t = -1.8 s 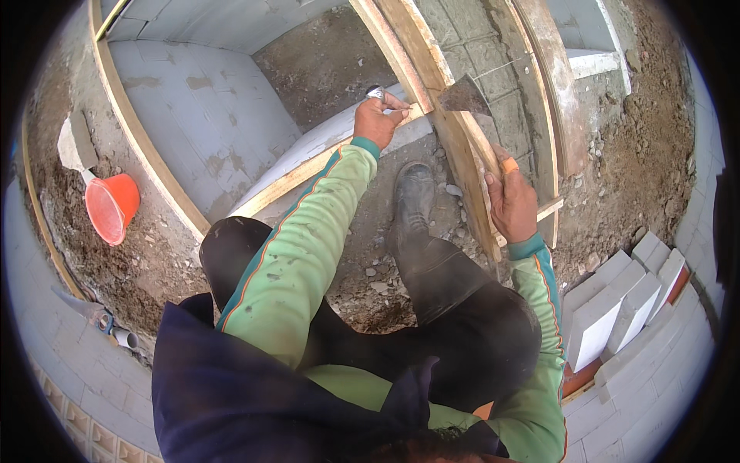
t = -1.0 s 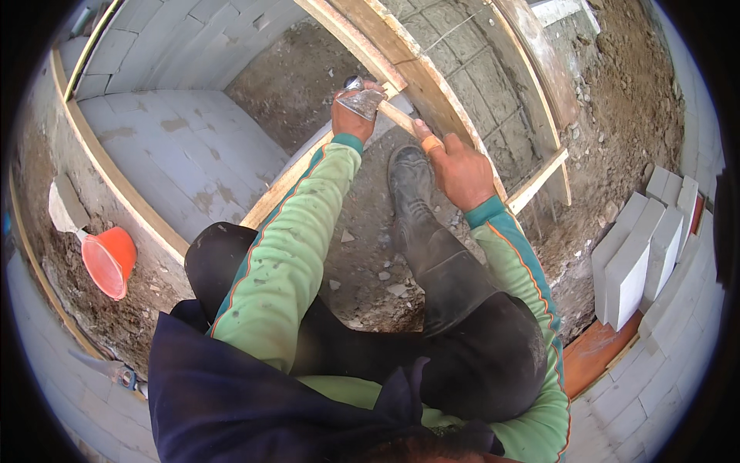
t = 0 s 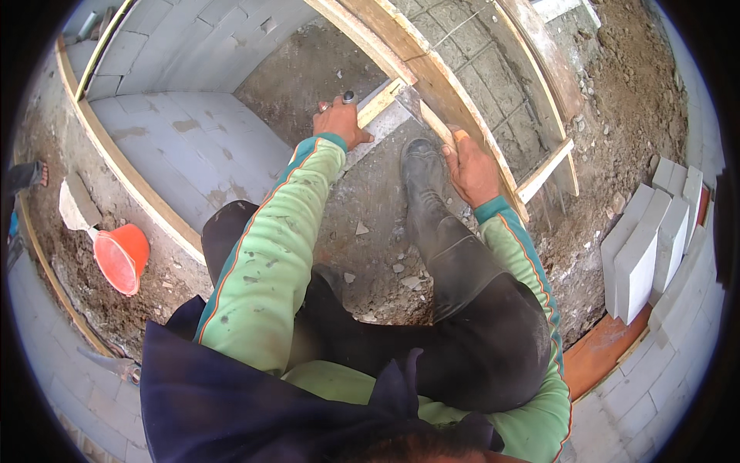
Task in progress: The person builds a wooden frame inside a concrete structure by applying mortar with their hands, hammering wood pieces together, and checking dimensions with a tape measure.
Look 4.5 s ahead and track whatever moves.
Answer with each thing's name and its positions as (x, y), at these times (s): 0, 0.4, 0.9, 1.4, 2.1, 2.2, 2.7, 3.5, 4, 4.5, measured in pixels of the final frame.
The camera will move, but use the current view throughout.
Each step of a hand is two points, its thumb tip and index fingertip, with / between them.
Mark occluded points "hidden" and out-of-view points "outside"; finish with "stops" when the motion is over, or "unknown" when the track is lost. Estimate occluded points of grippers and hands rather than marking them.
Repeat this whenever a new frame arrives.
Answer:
hatchet with wooden handle: (428, 116) (391, 137) (406, 113) (381, 149) (380, 168) (410, 107) (393, 137) (407, 104) (421, 90) hidden
left hand: (362, 136)/(349, 109) (345, 131)/(343, 122) (355, 130)/(351, 120) (349, 133)/(347, 123) (348, 135)/(347, 122) (351, 134)/(351, 121) (347, 133)/(346, 122) (349, 130)/(347, 118) (350, 133)/(346, 118) (353, 298)/(337, 270)
right hand: (446, 154)/(455, 135) (422, 157)/(434, 138) (417, 155)/(431, 141) (406, 164)/(417, 146) (408, 159)/(421, 143) (425, 138)/(440, 130) (408, 158)/(422, 135) (422, 135)/(437, 127) (429, 118)/(437, 114) (528, 264)/(520, 267)

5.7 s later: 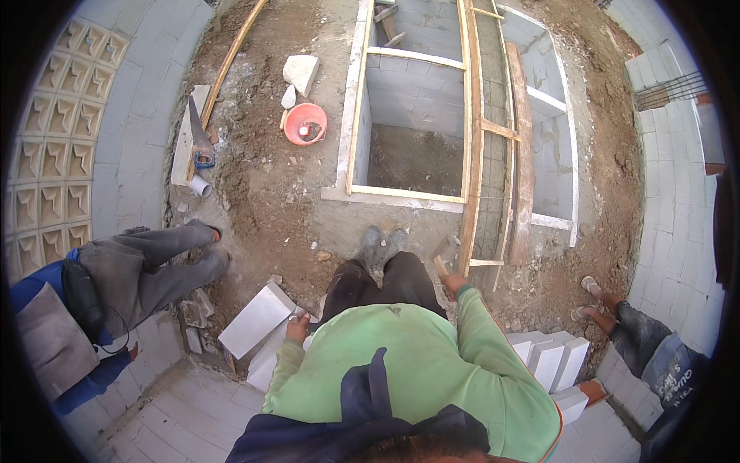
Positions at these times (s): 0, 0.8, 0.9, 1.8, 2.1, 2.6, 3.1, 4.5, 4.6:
hatchet with wooden handle: (443, 257) (431, 235) (417, 220) (356, 173) (348, 151) (338, 128) (348, 112) outside outside
orange plastic bucket: (305, 124) (305, 124) (305, 124) (305, 124) (305, 124) (305, 124) (300, 115) outside outside
hand saw with blue handle: (200, 137) (200, 137) (200, 137) (200, 137) (200, 137) (196, 135) (182, 150) (232, 20) (235, 19)
red and white tape measure: (304, 131) (304, 131) (304, 131) (304, 131) (304, 131) (302, 128) (298, 123) outside outside
left hand: (308, 316)/(307, 313) (318, 330)/(316, 329) (317, 327)/(312, 321) (266, 274)/(268, 274) (220, 203)/(213, 209) (194, 152)/(185, 157) (191, 177)/(187, 182) (238, 44)/(233, 50) (240, 40)/(236, 45)
right hand: (439, 275)/(442, 283) (433, 254)/(442, 264) (420, 233)/(426, 240) (358, 186)/(361, 189) (336, 166)/(339, 169) (323, 136)/(330, 139) (334, 121)/(337, 124) outside outside

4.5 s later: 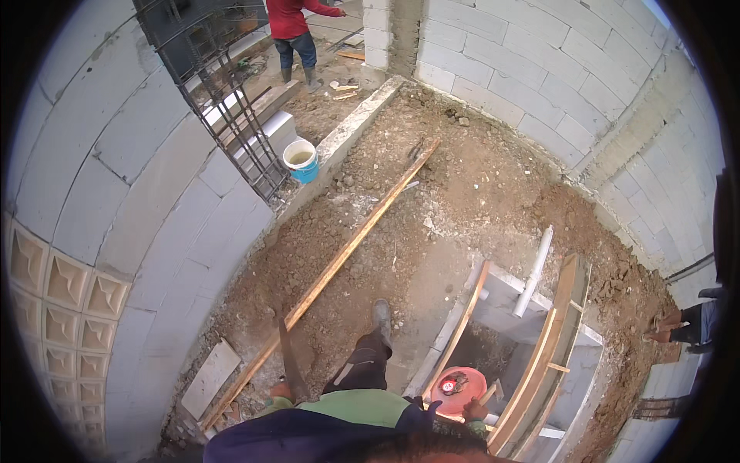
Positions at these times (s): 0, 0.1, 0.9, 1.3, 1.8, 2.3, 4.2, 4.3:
hatchet with wooden handle: (490, 394) (495, 392) (504, 243) (479, 209) (460, 218) (455, 207) (472, 212) (472, 212)
orange plastic bucket: (458, 392) (462, 393) (489, 239) (471, 205) (464, 212) (464, 206) (473, 215) (473, 215)
hand saw with blue handle: (290, 361) (295, 364) (393, 140) (442, 136) (466, 153) stops
red and white tape measure: (447, 387) (450, 388) (480, 244) (466, 211) (458, 218) (458, 212) (466, 223) (466, 223)
left hand: (291, 391)/(283, 386) (294, 385)/(287, 380) (381, 174)/(375, 179) (424, 162)/(418, 161) (443, 149)/(438, 149) (391, 158)/(387, 151) (441, 148)/(438, 149) (442, 144)/(443, 145)
right hand: (472, 398)/(472, 399) (480, 390)/(479, 392) (492, 249)/(491, 253) (468, 219)/(469, 225) (444, 228)/(444, 235) (442, 218)/(439, 223) (361, 211)/(358, 218) (369, 205)/(366, 211)

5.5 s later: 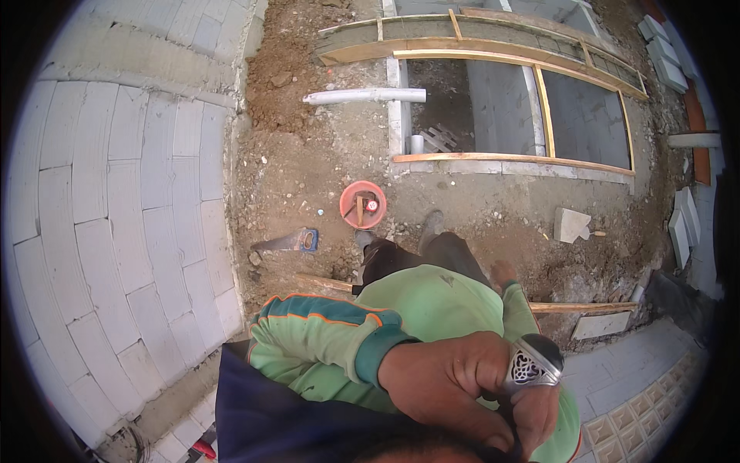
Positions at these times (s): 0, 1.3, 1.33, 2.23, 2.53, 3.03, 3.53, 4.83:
left hand: (499, 449)/(509, 446) (334, 251)/(333, 247) (332, 249)/(332, 246) (340, 260)/(340, 259) (335, 265)/(335, 263) (330, 289)/(330, 286) (339, 293)/(339, 289) (343, 293)/(341, 292)
right hand: (480, 261)/(481, 257) (473, 267)/(475, 264) (473, 265)/(473, 262) (474, 269)/(479, 264) (481, 250)/(483, 247) (473, 263)/(473, 263) (491, 258)/(495, 254) (488, 248)/(488, 246)

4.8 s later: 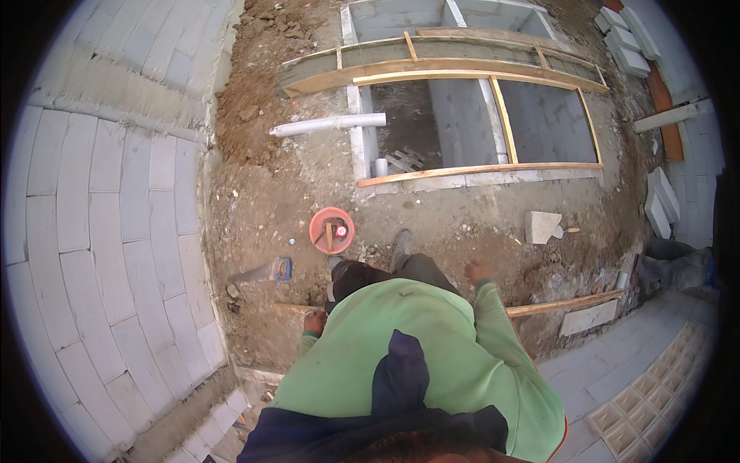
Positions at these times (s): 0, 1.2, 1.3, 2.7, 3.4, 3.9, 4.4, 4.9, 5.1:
left hand: (325, 314)/(323, 313) (341, 225)/(336, 209) (350, 230)/(348, 213) (325, 263)/(327, 249) (320, 262)/(323, 249) (323, 264)/(326, 252) (323, 264)/(326, 252) (274, 261)/(273, 253) (268, 265)/(271, 264)
right hand: (466, 262)/(466, 260) (303, 265)/(303, 251) (292, 268)/(287, 254) (294, 281)/(291, 266) (289, 281)/(287, 265) (294, 278)/(295, 263) (306, 277)/(298, 262) (408, 325)/(412, 320) (380, 340)/(382, 339)

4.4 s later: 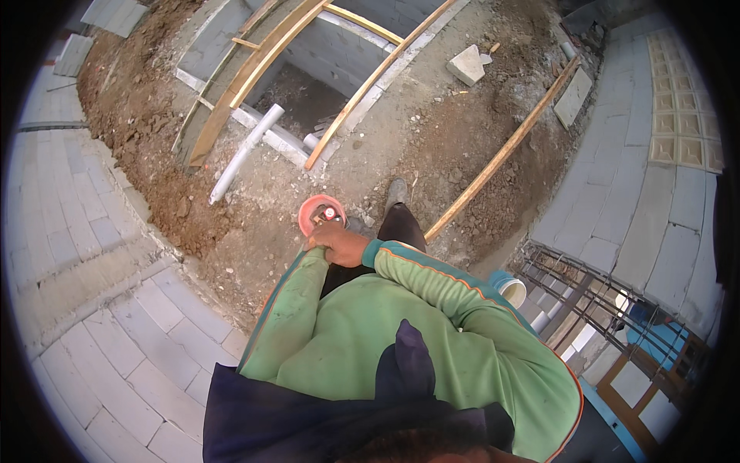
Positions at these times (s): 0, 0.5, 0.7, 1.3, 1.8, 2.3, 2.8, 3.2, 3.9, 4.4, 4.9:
left hand: (339, 243)/(332, 233) (303, 281)/(297, 277) (302, 289)/(304, 286) (358, 206)/(355, 205) (362, 175)/(360, 179) (351, 147)/(351, 151) (373, 141)/(372, 149) (394, 170)/(394, 177) (413, 190)/(417, 204) (353, 219)/(362, 213) (345, 243)/(359, 227)
right hand: (327, 253)/(308, 248) (449, 224)/(449, 218) (443, 260)/(444, 260) (497, 154)/(495, 152) (498, 131)/(497, 132) (468, 83)/(467, 85) (454, 59)/(452, 60) (451, 53)/(447, 54) (431, 97)/(428, 99) (342, 215)/(338, 216) (329, 221)/(333, 220)

